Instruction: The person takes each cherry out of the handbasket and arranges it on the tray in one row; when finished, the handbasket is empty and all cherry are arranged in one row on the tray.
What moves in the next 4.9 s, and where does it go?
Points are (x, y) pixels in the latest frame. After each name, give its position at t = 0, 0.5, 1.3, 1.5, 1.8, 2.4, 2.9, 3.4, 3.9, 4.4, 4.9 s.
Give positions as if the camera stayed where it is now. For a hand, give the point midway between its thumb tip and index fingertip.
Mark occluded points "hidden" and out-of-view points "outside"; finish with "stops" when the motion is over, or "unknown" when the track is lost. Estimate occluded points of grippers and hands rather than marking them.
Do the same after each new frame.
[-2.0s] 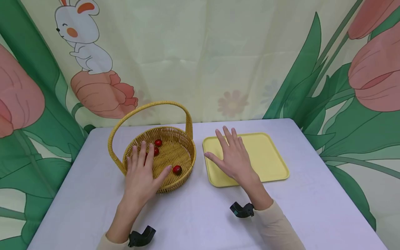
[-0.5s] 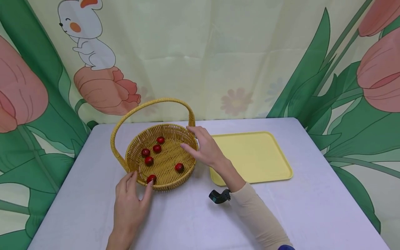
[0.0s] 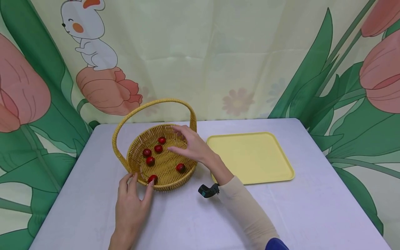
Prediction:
red cherry: (152, 180) (152, 180) (152, 180) (152, 180) (152, 180) (150, 177) (152, 171) (153, 169) (163, 159) (188, 148) (207, 141)
right hand: (171, 139) (157, 146) (150, 169) (149, 173) (150, 176) (153, 180) (153, 174) (154, 172) (164, 161) (189, 150) (209, 142)

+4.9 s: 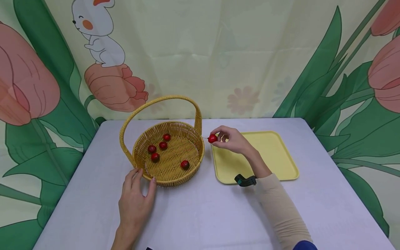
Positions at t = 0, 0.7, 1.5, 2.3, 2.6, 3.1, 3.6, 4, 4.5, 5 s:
red cherry: (185, 165) (185, 165) (185, 165) (185, 165) (185, 165) (185, 165) (185, 165) (185, 165) (179, 160) (173, 156)
right hand: (214, 140) (221, 140) (221, 140) (216, 131) (206, 134) (188, 140) (175, 147) (173, 158) (175, 165) (171, 158)

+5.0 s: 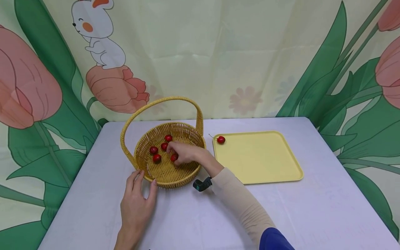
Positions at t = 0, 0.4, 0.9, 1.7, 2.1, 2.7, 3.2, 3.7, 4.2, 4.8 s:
red cherry: (174, 158) (172, 157) (171, 156) (169, 147) (174, 144) (187, 139) (206, 135) (220, 134) (229, 136) (231, 138)
right hand: (172, 159) (172, 159) (171, 158) (170, 149) (175, 146) (189, 141) (208, 136) (222, 135) (231, 136) (232, 139)

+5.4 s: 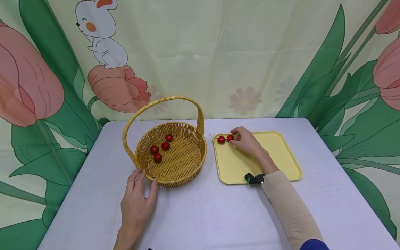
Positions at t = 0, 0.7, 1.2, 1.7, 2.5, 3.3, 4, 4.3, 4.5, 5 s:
right hand: (233, 137) (230, 130) (221, 129) (209, 132) (185, 136) (166, 140) (155, 147) (154, 153) (155, 155) (156, 160)

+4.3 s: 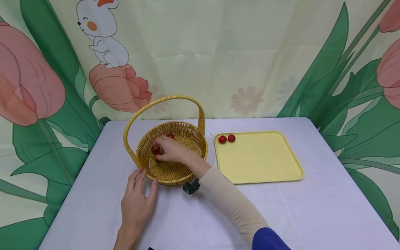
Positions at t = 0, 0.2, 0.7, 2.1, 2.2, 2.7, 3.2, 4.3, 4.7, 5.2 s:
red cherry: (158, 158) (158, 158) (158, 158) (164, 157) (164, 156) (174, 150) (192, 143) (232, 137) (239, 136) (242, 137)
right hand: (155, 153) (156, 155) (157, 159) (163, 159) (164, 157) (174, 151) (192, 145) (233, 138) (240, 137) (243, 137)

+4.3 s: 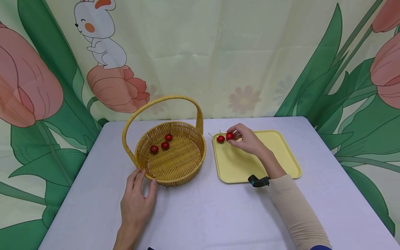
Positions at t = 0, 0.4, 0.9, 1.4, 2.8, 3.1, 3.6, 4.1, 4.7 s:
red cherry: (230, 136) (237, 135) (239, 136) (240, 137) hidden hidden (239, 138) stops
right hand: (231, 138) (238, 137) (241, 137) (241, 138) (225, 133) (215, 136) (200, 138) (189, 138) (178, 137)

